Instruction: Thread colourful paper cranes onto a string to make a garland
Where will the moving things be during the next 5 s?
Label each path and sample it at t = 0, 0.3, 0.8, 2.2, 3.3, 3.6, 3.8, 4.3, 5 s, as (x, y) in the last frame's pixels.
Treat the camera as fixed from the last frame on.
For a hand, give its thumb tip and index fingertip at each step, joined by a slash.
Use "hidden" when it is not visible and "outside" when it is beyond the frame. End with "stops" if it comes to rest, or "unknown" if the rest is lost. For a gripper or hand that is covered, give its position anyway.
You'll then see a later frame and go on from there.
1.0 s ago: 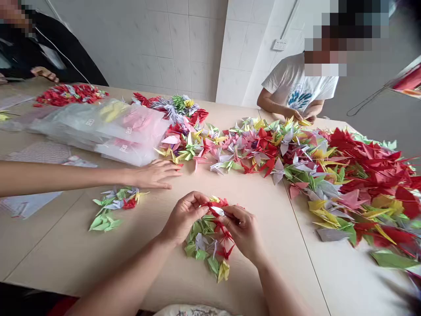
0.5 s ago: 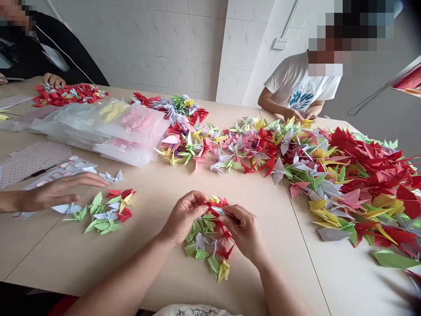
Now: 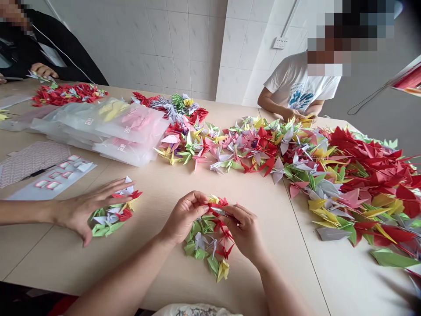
small red paper crane: (211, 205) (211, 205) (211, 205) (212, 206) (202, 196) (176, 177) (148, 181) (134, 180) (134, 180)
light green paper crane: hidden hidden hidden hidden hidden hidden hidden (197, 202) (213, 210)
small metal snips: (222, 212) (222, 212) (223, 213) (224, 213) (234, 198) (235, 197) (236, 197) (234, 198) (227, 215)
left hand: (208, 207)/(207, 202) (208, 206)/(207, 202) (209, 207)/(207, 203) (210, 207)/(209, 203) (199, 198)/(197, 191) (176, 182)/(174, 177) (166, 178)/(164, 170) (203, 204)/(205, 200) (211, 210)/(213, 208)
right hand: (223, 215)/(219, 213) (222, 217)/(218, 211) (224, 215)/(219, 213) (224, 215)/(218, 210) (232, 202)/(229, 198) (233, 201)/(231, 198) (233, 201)/(231, 198) (231, 201)/(230, 199) (217, 214)/(219, 221)

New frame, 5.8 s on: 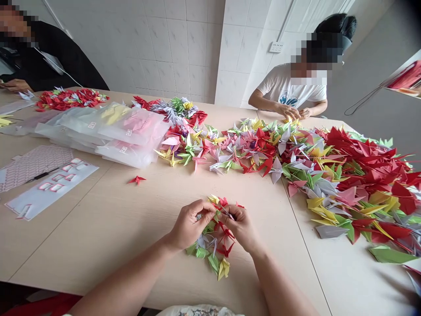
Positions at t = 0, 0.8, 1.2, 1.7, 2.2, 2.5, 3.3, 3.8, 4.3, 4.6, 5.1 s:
light green paper crane: (214, 213) (214, 210) (213, 210) (213, 212) (217, 211) (216, 211) (212, 205) stops
left hand: (215, 212)/(216, 215) (219, 217)/(219, 211) (212, 216)/(218, 211) (213, 216)/(218, 216) (215, 215)/(213, 216) (214, 212)/(215, 209) (210, 206)/(211, 201) (208, 210)/(213, 203) (211, 210)/(212, 202) (213, 207)/(212, 201) (211, 206)/(210, 200)
right hand: (218, 213)/(221, 222) (221, 214)/(218, 211) (220, 215)/(217, 210) (223, 216)/(219, 216) (221, 212)/(224, 219) (220, 211)/(219, 215) (221, 212)/(218, 217) (221, 212)/(217, 213) stops

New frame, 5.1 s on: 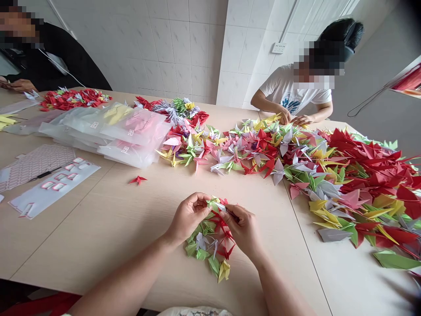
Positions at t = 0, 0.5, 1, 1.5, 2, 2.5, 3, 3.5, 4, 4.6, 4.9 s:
light green paper crane: (214, 205) (214, 208) (215, 211) (215, 213) (216, 212) (217, 208) (218, 203) (214, 200) (210, 199) (208, 204) (207, 204)
left hand: (212, 207)/(211, 201) (214, 211)/(215, 204) (213, 217)/(219, 210) (211, 220)/(220, 212) (214, 214)/(219, 209) (220, 217)/(223, 207) (216, 209)/(220, 201) (210, 203)/(206, 204) (209, 203)/(209, 199) (210, 208)/(212, 202) (210, 207)/(212, 202)
right hand: (223, 212)/(221, 215) (224, 212)/(225, 204) (222, 217)/(221, 216) (222, 217)/(220, 213) (221, 211)/(224, 219) (222, 210)/(225, 218) (222, 210)/(221, 213) (225, 208)/(221, 199) (226, 211)/(223, 211) (225, 212)/(220, 211) (225, 211)/(220, 211)

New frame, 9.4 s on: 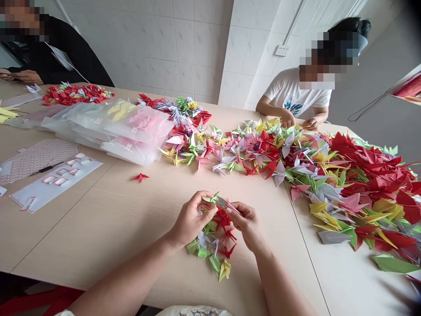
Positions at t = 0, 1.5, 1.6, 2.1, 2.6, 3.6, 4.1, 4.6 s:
small metal snips: (229, 205) (226, 207) (229, 205) (227, 209) (225, 208) (225, 205) (227, 205) (222, 211)
left hand: (216, 209)/(214, 199) (213, 206)/(212, 200) (214, 205)/(211, 200) (214, 205)/(212, 200) (214, 206)/(212, 200) (214, 206)/(213, 201) (208, 203)/(209, 197) (208, 206)/(212, 198)
right hand: (227, 208)/(225, 212) (224, 211)/(220, 208) (225, 210)/(222, 208) (225, 213)/(220, 204) (226, 213)/(218, 205) (225, 210)/(220, 205) (224, 211)/(219, 206) (220, 214)/(214, 218)

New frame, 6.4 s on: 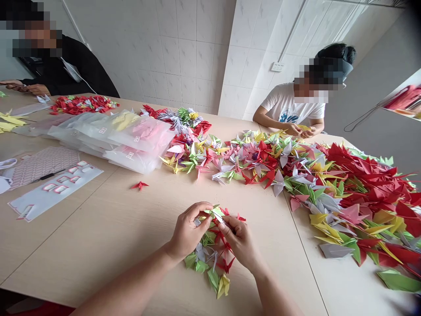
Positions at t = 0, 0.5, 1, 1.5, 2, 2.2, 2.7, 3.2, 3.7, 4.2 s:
right hand: (220, 222)/(215, 228) (221, 222)/(216, 228) (222, 222)/(216, 226) (222, 221)/(218, 227) (222, 222)/(218, 225) (222, 222)/(218, 224) (223, 222)/(222, 229) (223, 222)/(220, 225) (224, 222)/(221, 221) (224, 222)/(222, 219)

